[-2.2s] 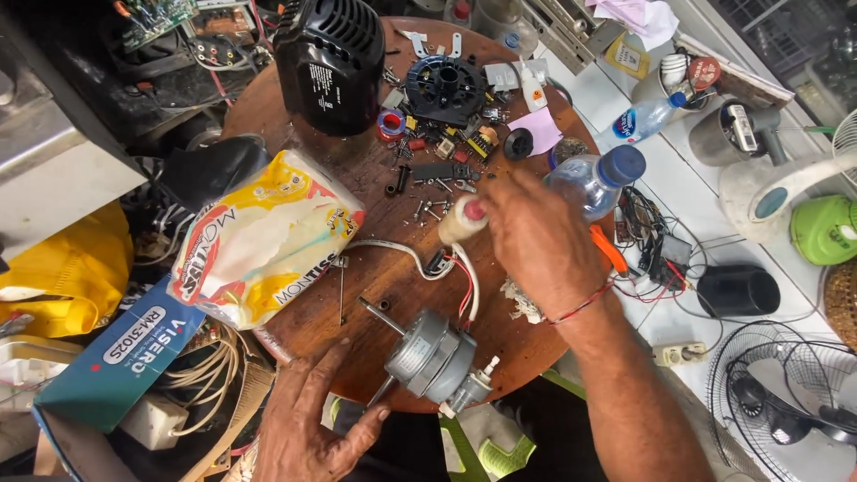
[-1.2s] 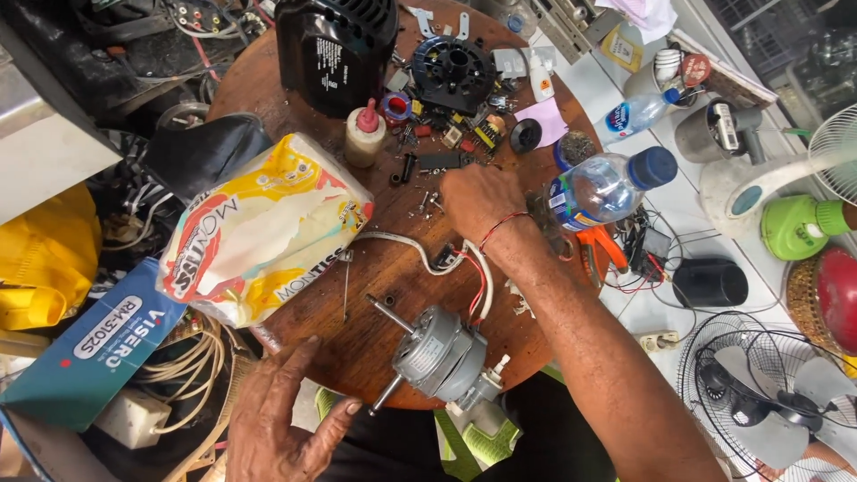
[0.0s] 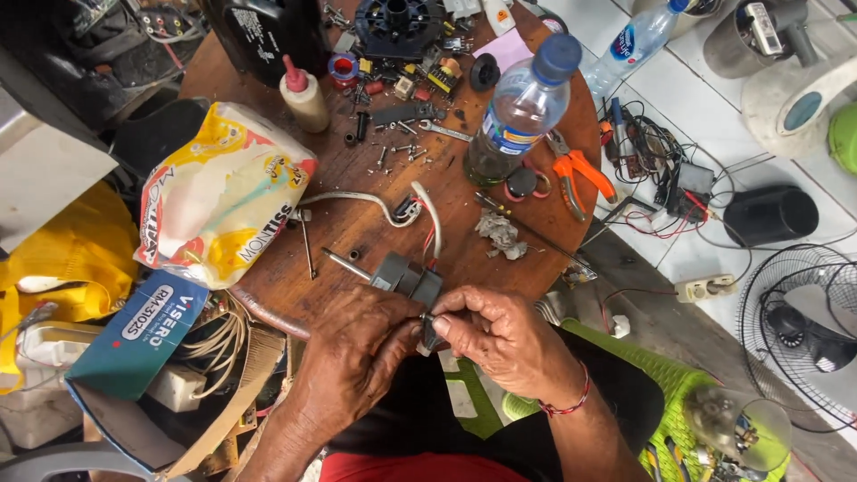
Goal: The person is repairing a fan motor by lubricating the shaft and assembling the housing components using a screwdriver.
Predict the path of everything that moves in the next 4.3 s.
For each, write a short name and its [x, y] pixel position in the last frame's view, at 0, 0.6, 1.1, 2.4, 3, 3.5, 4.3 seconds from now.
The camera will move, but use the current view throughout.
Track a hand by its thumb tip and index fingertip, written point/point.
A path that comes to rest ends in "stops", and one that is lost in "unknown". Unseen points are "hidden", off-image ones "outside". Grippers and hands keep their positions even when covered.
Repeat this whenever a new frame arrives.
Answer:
grey metal fan motor: [408, 285] [408, 285] [408, 298] [407, 300] [406, 303] [395, 290] [394, 290]
small metal screw: [428, 316] [431, 312] [424, 286] [415, 274] [421, 274] hidden hidden
left hand: [416, 330]/[420, 312] [418, 318]/[413, 310] [390, 274]/[385, 267] [391, 268]/[394, 265] [397, 269]/[398, 266] [411, 291]/[400, 269] [411, 297]/[395, 268]
right hand: [439, 323]/[434, 331] [443, 314]/[441, 309] [433, 293]/[435, 292] [426, 284]/[432, 282] [428, 283]/[433, 282] [434, 287]/[436, 280] [436, 287]/[441, 275]

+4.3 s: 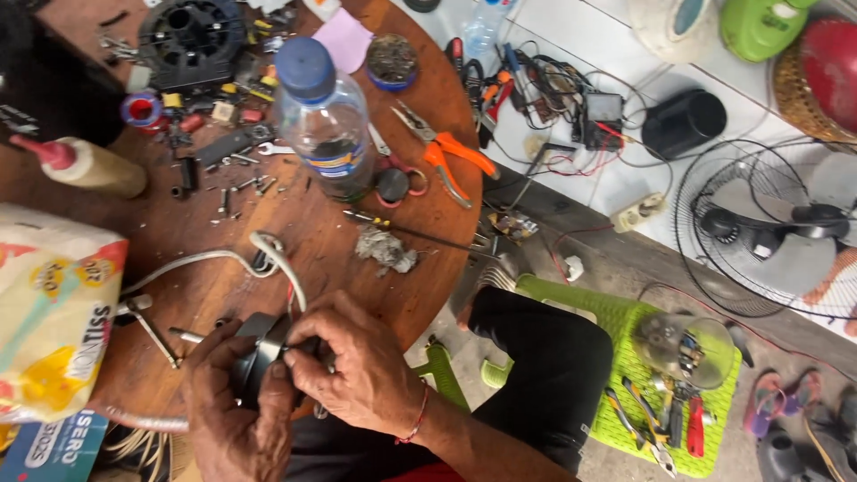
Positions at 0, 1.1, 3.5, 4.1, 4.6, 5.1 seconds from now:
grey metal fan motor: [265, 359] [264, 355] hidden [286, 370] [275, 367] [278, 366]
red-handled screwdriver: [695, 420] hidden [743, 451] [507, 448] [392, 433] [395, 431]
right hand: [296, 353]/[296, 338] [296, 351]/[298, 344] [718, 467]/[724, 460] [506, 436]/[507, 397] [430, 423]/[425, 386] [432, 418]/[428, 384]

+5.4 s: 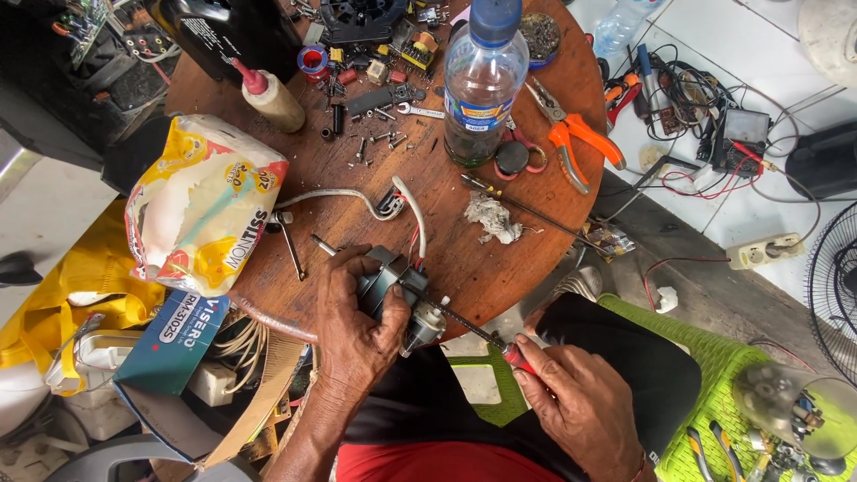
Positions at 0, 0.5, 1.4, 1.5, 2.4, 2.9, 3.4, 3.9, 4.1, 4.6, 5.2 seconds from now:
right hand: [518, 370]/[519, 340] [514, 383]/[522, 342] [504, 385]/[523, 360] [506, 380]/[516, 331] [506, 380]/[518, 351] [509, 383]/[514, 339] [496, 393]/[517, 355] [506, 384]/[518, 351] [497, 394]/[519, 350] [497, 384]/[501, 353] [507, 387]/[505, 344]

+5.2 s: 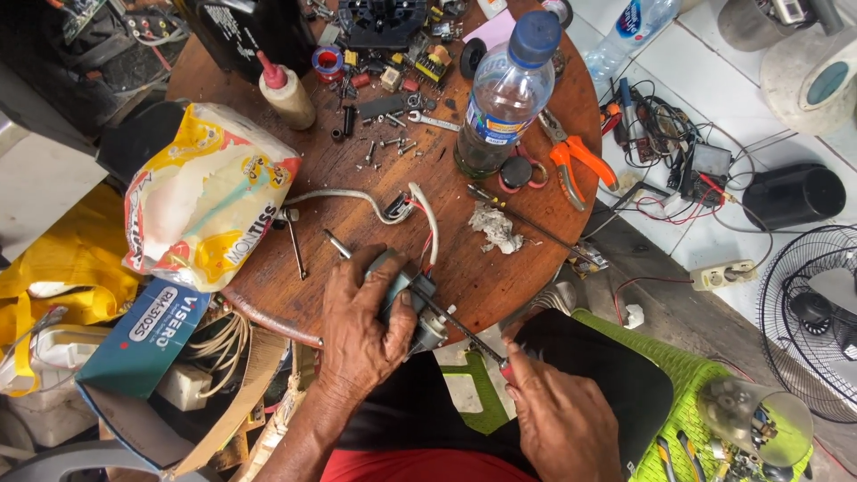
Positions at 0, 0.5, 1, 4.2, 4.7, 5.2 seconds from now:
grey metal fan motor: [404, 292] [406, 292] [404, 291] [301, 329] [367, 286] [371, 280]
red-handled screwdriver: [503, 364] [498, 377] [492, 355] [450, 263] stops
blue-capped plastic bottle with dark liquid: [505, 99] [505, 99] [505, 99] [647, 132] [645, 141] [645, 141]
left hand: [406, 296]/[403, 255] [409, 298]/[402, 260] [421, 306]/[396, 253] unknown
right hand: [507, 390]/[508, 349] [505, 401]/[498, 364] [519, 382]/[492, 355] [662, 130]/[680, 116] [639, 227]/[637, 214] [408, 151]/[412, 137]

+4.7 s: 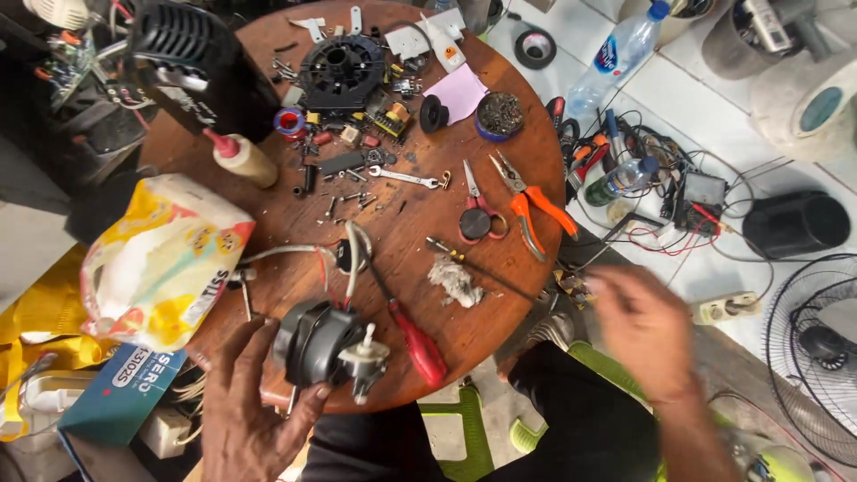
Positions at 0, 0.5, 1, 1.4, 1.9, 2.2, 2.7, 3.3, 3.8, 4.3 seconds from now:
small metal screw: hidden hidden [374, 192] [326, 431] outside [319, 477] hidden hidden hidden hidden
left hand: [324, 390]/[274, 324] [240, 462]/[204, 403] [228, 448]/[213, 408] [317, 459]/[311, 429] outside outside/[315, 473] [261, 406]/[270, 392] [270, 387]/[274, 381] [275, 381]/[278, 379] [277, 379]/[281, 375]
right hand: [591, 285]/[590, 271] [364, 209]/[369, 194] [378, 210]/[382, 208] [340, 437]/[338, 435] [333, 481]/outside [328, 481]/[331, 472] [311, 410]/[308, 406] [294, 398]/[301, 389] [297, 396]/[305, 385] [290, 399]/[298, 386]

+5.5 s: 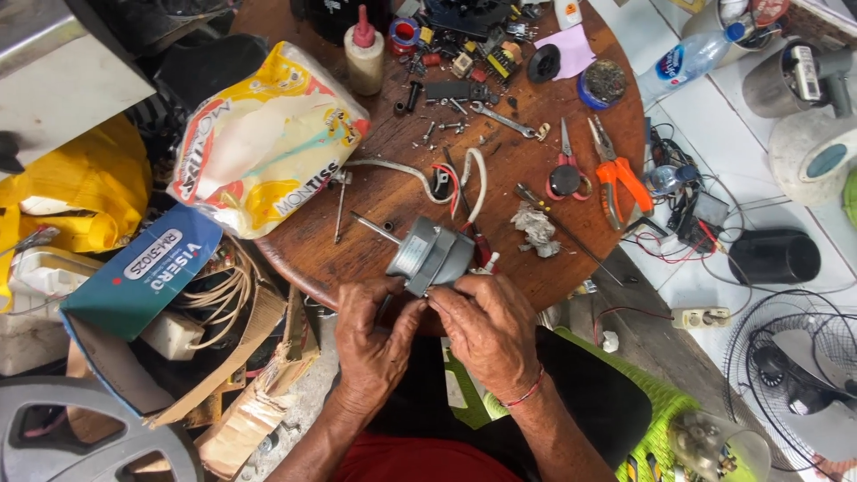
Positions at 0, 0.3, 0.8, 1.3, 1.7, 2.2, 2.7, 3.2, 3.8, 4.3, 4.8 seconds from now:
red-handled screwdriver: [482, 249] [482, 249] [482, 249] [477, 261] [544, 326] [499, 350] [506, 355] [523, 351] [519, 361] [521, 354] [517, 361]
left hand: [419, 306]/[401, 287] [420, 295]/[403, 278] [402, 267]/[385, 253] [402, 274]/[385, 261] [401, 274]/[387, 252] [401, 269]/[388, 247] [409, 271]/[393, 253] [412, 277]/[399, 258] [419, 282]/[405, 260] stops
right hand: [434, 299]/[430, 289] [546, 268]/[553, 260] [621, 218]/[621, 211] [474, 281]/[481, 245] [542, 343]/[532, 327] [505, 375]/[509, 336] [514, 381]/[518, 341] [528, 377]/[540, 347] [507, 392]/[541, 354] [515, 376]/[532, 339] [512, 382]/[531, 346]

